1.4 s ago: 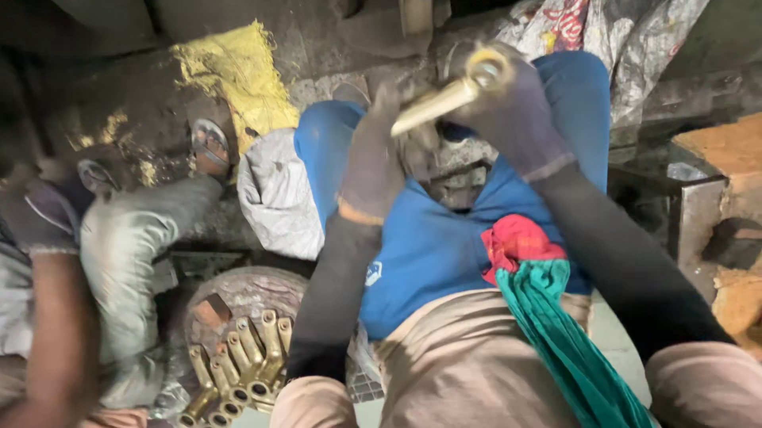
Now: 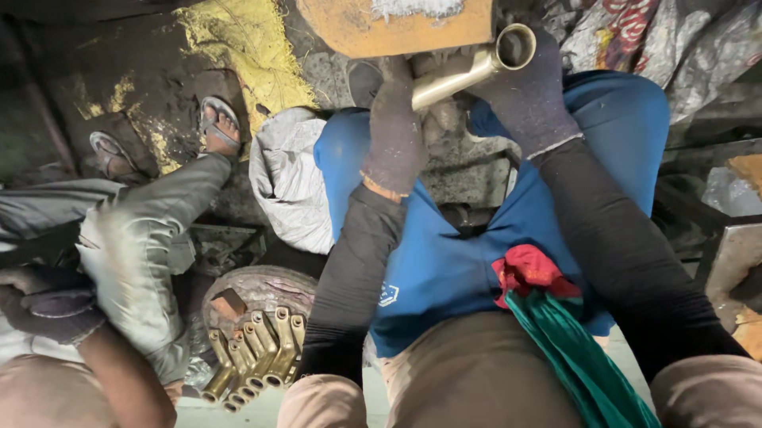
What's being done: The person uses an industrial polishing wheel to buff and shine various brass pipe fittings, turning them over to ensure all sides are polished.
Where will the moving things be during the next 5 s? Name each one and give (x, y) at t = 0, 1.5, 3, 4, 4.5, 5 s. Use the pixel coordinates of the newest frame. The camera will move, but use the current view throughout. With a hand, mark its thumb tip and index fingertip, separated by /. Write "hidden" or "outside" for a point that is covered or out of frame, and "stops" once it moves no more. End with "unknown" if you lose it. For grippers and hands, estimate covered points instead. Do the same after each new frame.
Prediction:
brass pipe fitting: (468, 74) (440, 66) (555, 319) (522, 260) (450, 83) (427, 73)
left hand: (397, 71)/(445, 81) (364, 47)/(429, 61) (446, 315)/(472, 273) (445, 293)/(470, 241) (392, 122)/(398, 75) (352, 56)/(400, 77)
right hand: (462, 76)/(486, 50) (442, 75)/(469, 38) (564, 276)/(615, 255) (530, 218)/(556, 193) (449, 83)/(466, 54) (435, 87)/(455, 46)

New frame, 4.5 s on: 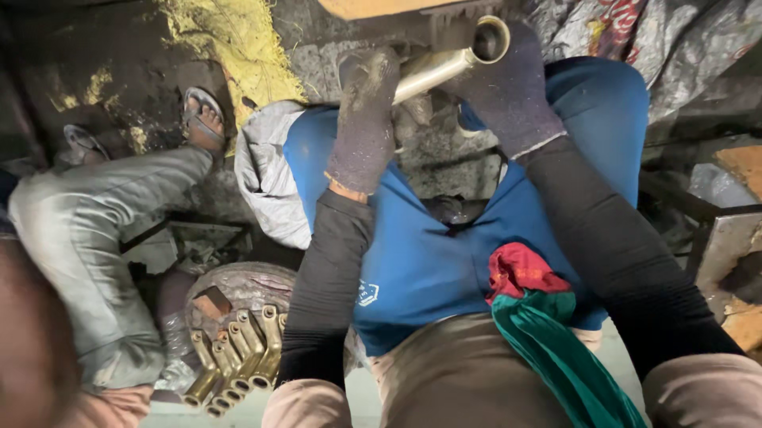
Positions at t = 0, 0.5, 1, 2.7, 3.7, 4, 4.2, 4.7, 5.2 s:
brass pipe fitting: (445, 68) (423, 54) (536, 286) (448, 88) (417, 170) (451, 181) (593, 221) (460, 134) (466, 87)
dark polishing compound block: (744, 273) (744, 273) (744, 273) (586, 128) outside (760, 284) stops
left hand: (387, 108)/(395, 57) (350, 31)/(397, 56) (456, 318)/(468, 230) (463, 164)/(465, 124) (450, 249)/(448, 203) (496, 264)/(485, 223) (497, 258)/(494, 216) (377, 40)/(475, 74) (444, 59)/(441, 16)
right hand: (444, 68)/(460, 39) (431, 71)/(450, 32) (534, 240)/(579, 226) (573, 201)/(535, 169) outside (651, 217)/(703, 171) (540, 288)/(563, 212) (441, 221)/(437, 189) (425, 157)/(432, 127)

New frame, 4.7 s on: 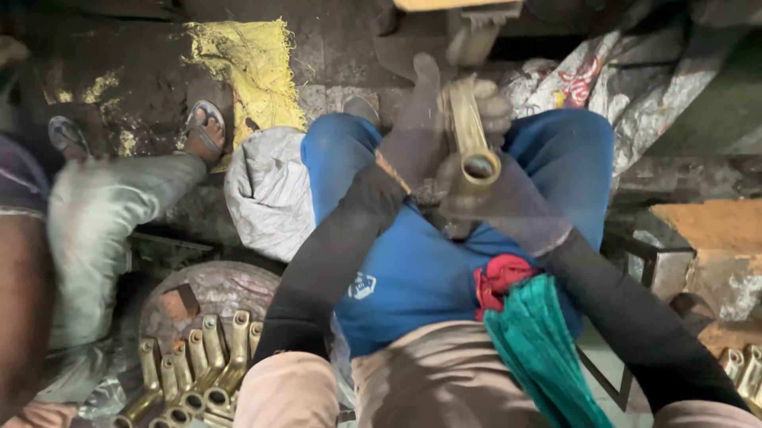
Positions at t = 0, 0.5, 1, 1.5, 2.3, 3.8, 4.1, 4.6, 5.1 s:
brass pipe fitting: (472, 137) (473, 109) (471, 110) (481, 107) (515, 249) (492, 172) (520, 265) (510, 215) (473, 107)
left hand: (415, 51)/(491, 89) (454, 87)/(456, 53) (464, 100)/(465, 66) (462, 97)/(460, 71) (466, 210)/(480, 167) (421, 90)/(497, 110) (458, 206)/(529, 186) (471, 157)/(507, 130) (438, 42)/(471, 65)
right hand: (445, 211)/(444, 184) (434, 159)/(443, 135) (428, 150)/(442, 128) (440, 143)/(448, 122) (475, 318)/(483, 273) (481, 228)/(461, 200) (482, 345)/(488, 256) (467, 285)/(480, 227) (429, 146)/(434, 131)

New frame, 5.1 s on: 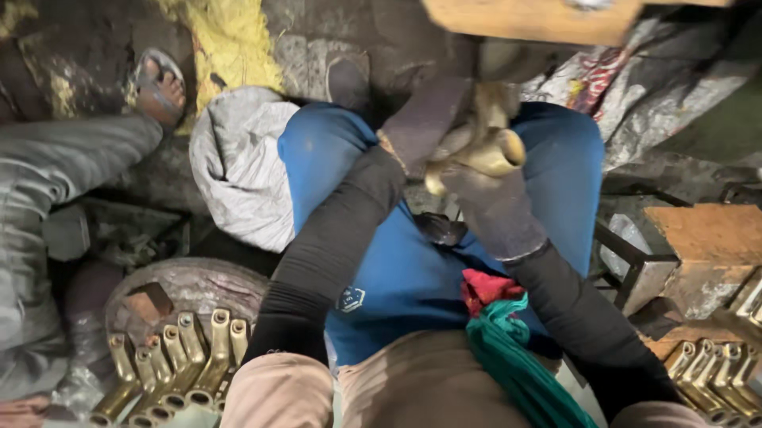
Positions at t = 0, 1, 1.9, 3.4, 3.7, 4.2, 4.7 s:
brass pipe fitting: (492, 133) (489, 113) (517, 266) (491, 274) (515, 315) (511, 269) (470, 120)
left hand: (457, 45)/(493, 74) (455, 44)/(476, 79) (474, 196)/(537, 208) (439, 192)/(517, 204) (487, 273)/(520, 235) (500, 232)/(526, 194) (447, 61)/(470, 53)
right hand: (438, 175)/(445, 157) (461, 169)/(463, 145) (473, 319)/(492, 279) (452, 323)/(463, 279) (467, 347)/(488, 309) (473, 312)/(493, 274) (454, 164)/(479, 143)

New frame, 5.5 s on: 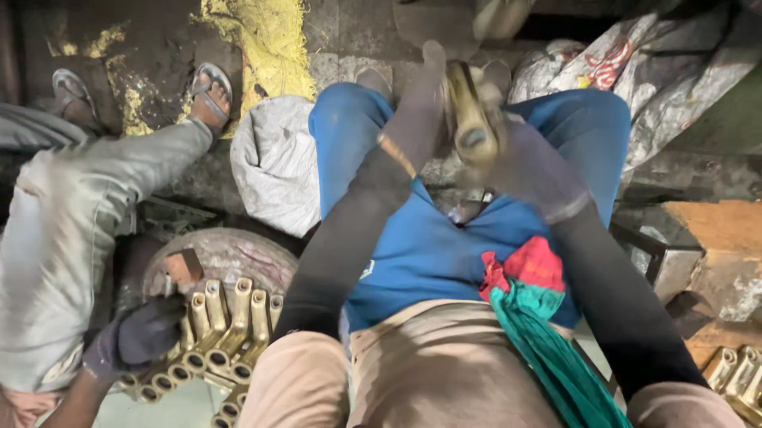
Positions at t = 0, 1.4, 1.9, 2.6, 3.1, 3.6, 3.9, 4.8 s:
brass pipe fitting: (469, 114) (484, 84) (475, 80) (517, 246) (476, 93) (483, 82) (497, 91) (495, 89)
left hand: (428, 45)/(481, 71) (464, 52)/(475, 38) (426, 18)/(475, 30) (480, 189)/(527, 158) (426, 32)/(479, 50) (435, 23)/(474, 48) (456, 29)/(488, 48) (440, 15)/(500, 46)
right hand: (456, 177)/(467, 146) (451, 126)/(467, 110) (444, 119)/(456, 100) (481, 304)/(493, 246) (442, 145)/(456, 103) (449, 134)/(469, 91) (454, 131)/(468, 81) (461, 139)/(475, 99)

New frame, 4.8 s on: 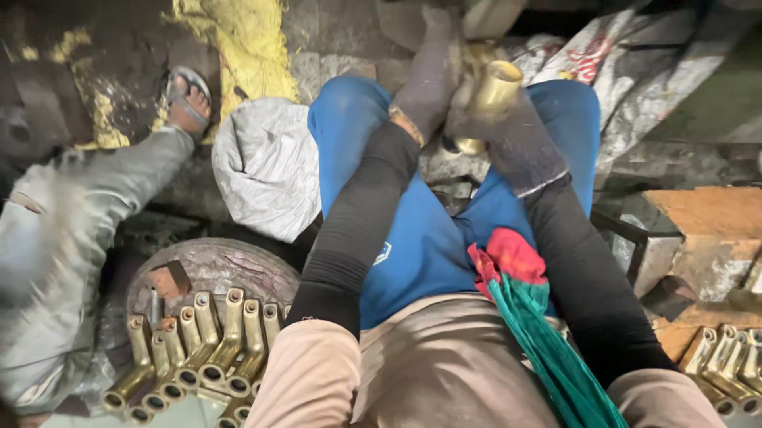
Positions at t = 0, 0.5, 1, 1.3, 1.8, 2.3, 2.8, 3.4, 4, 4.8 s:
brass pipe fitting: (491, 83) (531, 263) (517, 229) (497, 120) (480, 98) (473, 95) (481, 90) (532, 249) (524, 257) (471, 97)
left hand: (433, 8)/(494, 40) (491, 186)/(553, 188) (481, 173)/(520, 155) (441, 52)/(516, 77) (483, 76)/(485, 59) (464, 62)/(484, 57) (463, 52)/(484, 52) (472, 181)/(545, 173) (487, 215)/(515, 186) (436, 36)/(458, 37)
right hand: (456, 135)/(471, 94) (489, 317)/(509, 249) (481, 287)/(491, 245) (467, 183)/(475, 164) (465, 142)/(482, 111) (459, 138)/(477, 103) (460, 137)/(479, 99) (494, 306)/(502, 249) (492, 311)/(499, 261) (449, 143)/(469, 96)

